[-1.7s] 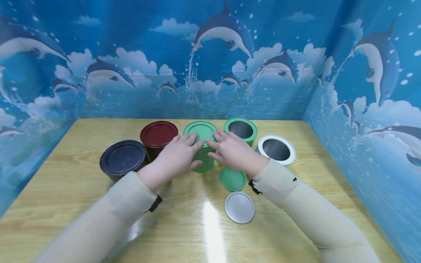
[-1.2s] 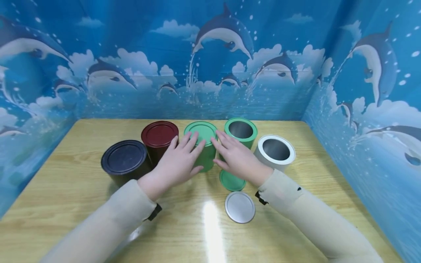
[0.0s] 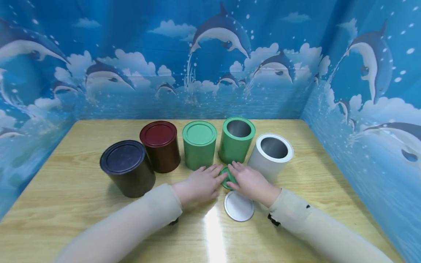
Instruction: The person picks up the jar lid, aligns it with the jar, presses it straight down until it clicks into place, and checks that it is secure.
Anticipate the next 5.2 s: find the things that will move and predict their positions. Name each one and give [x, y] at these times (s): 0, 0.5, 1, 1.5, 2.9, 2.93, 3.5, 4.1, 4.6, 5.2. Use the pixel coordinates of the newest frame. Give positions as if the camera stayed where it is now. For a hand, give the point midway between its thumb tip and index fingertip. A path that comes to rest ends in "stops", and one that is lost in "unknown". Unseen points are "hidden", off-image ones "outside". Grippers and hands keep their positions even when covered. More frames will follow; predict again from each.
green round lid: [230, 178] [228, 178] [226, 179] [226, 179] [225, 164] [225, 163] [232, 147] [236, 134] [238, 130] [239, 129]
left hand: [223, 184] [217, 190] [222, 182] [223, 182] [225, 169] [225, 168] [233, 152] [236, 137] [238, 133] [239, 132]
right hand: [227, 175] [227, 180] [225, 182] [224, 181] [228, 170] [229, 169] [235, 153] [239, 137] [241, 132] [241, 130]

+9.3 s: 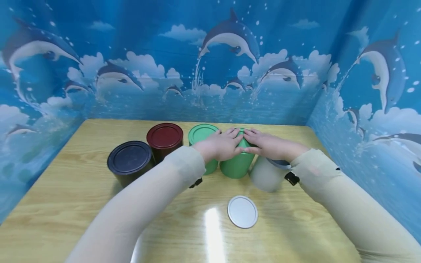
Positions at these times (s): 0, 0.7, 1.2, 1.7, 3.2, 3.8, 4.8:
left hand: [244, 142] [241, 148] [241, 148] [236, 147] [236, 151] [240, 157] [247, 148]
right hand: [242, 142] [244, 147] stops

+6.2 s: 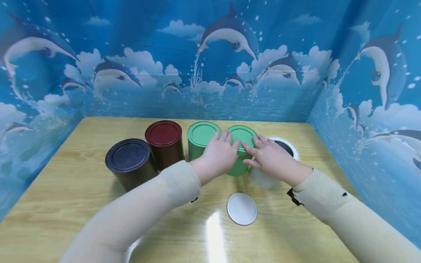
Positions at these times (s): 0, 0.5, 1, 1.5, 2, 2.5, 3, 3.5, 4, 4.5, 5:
left hand: [239, 149] [235, 150] [233, 151] [231, 160] [226, 173] [226, 184] [230, 194] [236, 205] [237, 209] stops
right hand: [243, 153] [244, 155] [245, 156] [245, 160] [246, 168] [243, 181] [242, 196] [243, 208] stops

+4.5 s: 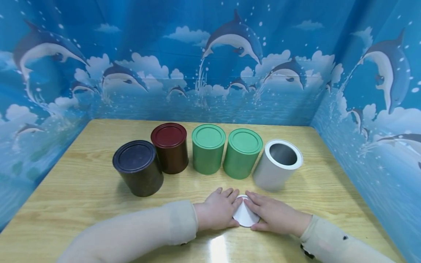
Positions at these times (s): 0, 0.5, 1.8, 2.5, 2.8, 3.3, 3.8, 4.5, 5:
white round lid: [245, 211] [243, 207] [242, 199] [242, 189] [244, 186] [247, 178] [251, 170] [260, 162] [267, 158]
right hand: [246, 214] [246, 210] [246, 204] [246, 194] [247, 191] [250, 185] [256, 177] [264, 169] [271, 165]

